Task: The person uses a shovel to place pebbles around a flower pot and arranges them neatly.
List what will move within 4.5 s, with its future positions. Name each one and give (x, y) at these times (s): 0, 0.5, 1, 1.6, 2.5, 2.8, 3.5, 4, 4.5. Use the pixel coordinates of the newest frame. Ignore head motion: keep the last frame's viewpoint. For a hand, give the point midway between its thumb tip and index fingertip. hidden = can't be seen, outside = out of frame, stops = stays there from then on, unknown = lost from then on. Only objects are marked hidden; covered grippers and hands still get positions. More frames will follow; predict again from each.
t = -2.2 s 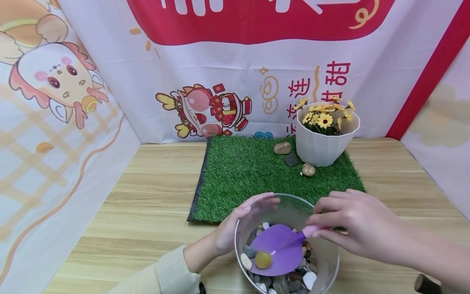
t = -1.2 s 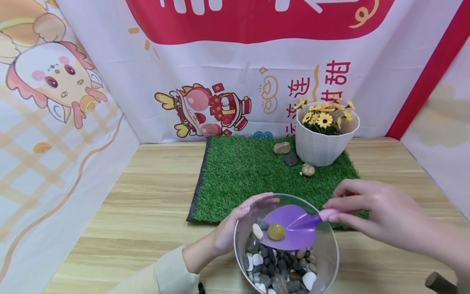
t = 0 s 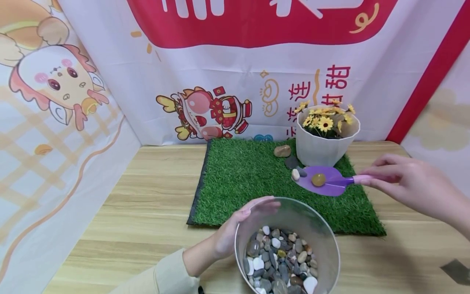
purple shovel with pink handle: (330, 181) (347, 176) (353, 181) (347, 179) (354, 174) (358, 174) (364, 173) (348, 170) (324, 182)
scoop of amber, cream and gray pebbles: (310, 177) (328, 171) (337, 176) (329, 176) stops
right hand: (355, 182) (370, 178) (372, 183) (361, 178) (369, 172) (374, 171) (386, 172) (374, 170) (357, 181)

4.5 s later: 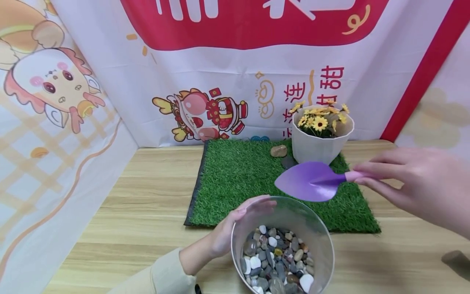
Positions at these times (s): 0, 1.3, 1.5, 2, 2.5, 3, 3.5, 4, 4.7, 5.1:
purple shovel with pink handle: (317, 180) (287, 222) (284, 224) (280, 229) (282, 229) (279, 233) (279, 245) (276, 248) (281, 255) (281, 252)
right hand: (350, 179) (306, 208) (300, 213) (296, 217) (297, 218) (294, 221) (291, 234) (289, 236) (296, 245) (297, 239)

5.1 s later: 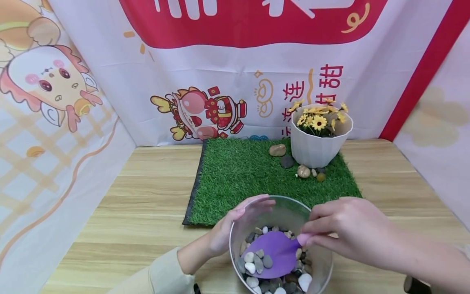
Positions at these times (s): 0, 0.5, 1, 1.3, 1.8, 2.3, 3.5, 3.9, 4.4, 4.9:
purple shovel with pink handle: (279, 252) (282, 231) (290, 210) (295, 194) (306, 166) (311, 171) (293, 165) (292, 163) (296, 164) (301, 164)
scoop of small gray and white pebbles: (256, 262) (257, 239) (263, 216) (269, 195) (280, 164) (292, 169) (281, 164) stops
right hand: (296, 239) (303, 223) (313, 203) (321, 189) (328, 168) (326, 172) (305, 168) (301, 166) (306, 167) (314, 164)

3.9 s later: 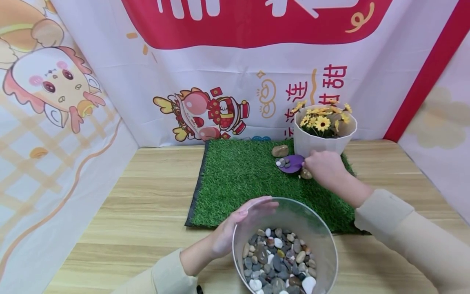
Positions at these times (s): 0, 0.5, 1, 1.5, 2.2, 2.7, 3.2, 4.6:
purple shovel with pink handle: (295, 164) (299, 165) (304, 165) (310, 163) (311, 162) (302, 168) (291, 187) (280, 234)
right hand: (304, 167) (309, 168) (317, 165) (319, 161) (328, 160) (330, 171) (327, 189) (294, 225)

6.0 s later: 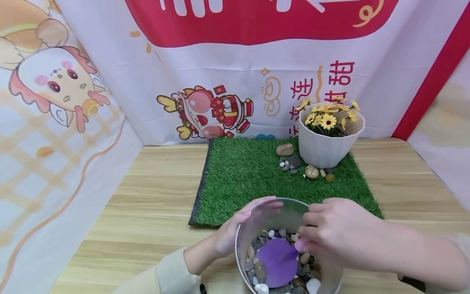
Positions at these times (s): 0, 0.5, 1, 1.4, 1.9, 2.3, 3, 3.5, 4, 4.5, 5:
purple shovel with pink handle: (281, 260) (287, 260) (289, 258) (290, 250) (299, 233) (305, 219) (326, 188) (347, 177) (359, 181) (371, 179) (368, 171)
scoop of brown and gray pebbles: (259, 270) (260, 272) (260, 266) (258, 256) (268, 235) (273, 219) (296, 184) (319, 172) (334, 176) (348, 175) (341, 171)
right hand: (297, 244) (304, 245) (311, 243) (315, 241) (331, 228) (339, 215) (356, 190) (372, 179) (383, 184) (391, 182) (389, 173)

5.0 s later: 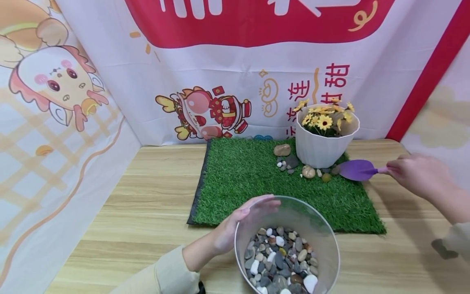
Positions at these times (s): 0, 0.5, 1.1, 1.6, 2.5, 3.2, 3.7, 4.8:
purple shovel with pink handle: (363, 171) (369, 167) (372, 170) (360, 168) (331, 169) (299, 198) (289, 219) (304, 257)
right hand: (382, 172) (391, 168) (395, 171) (385, 168) (365, 169) (328, 191) (308, 205) (314, 239)

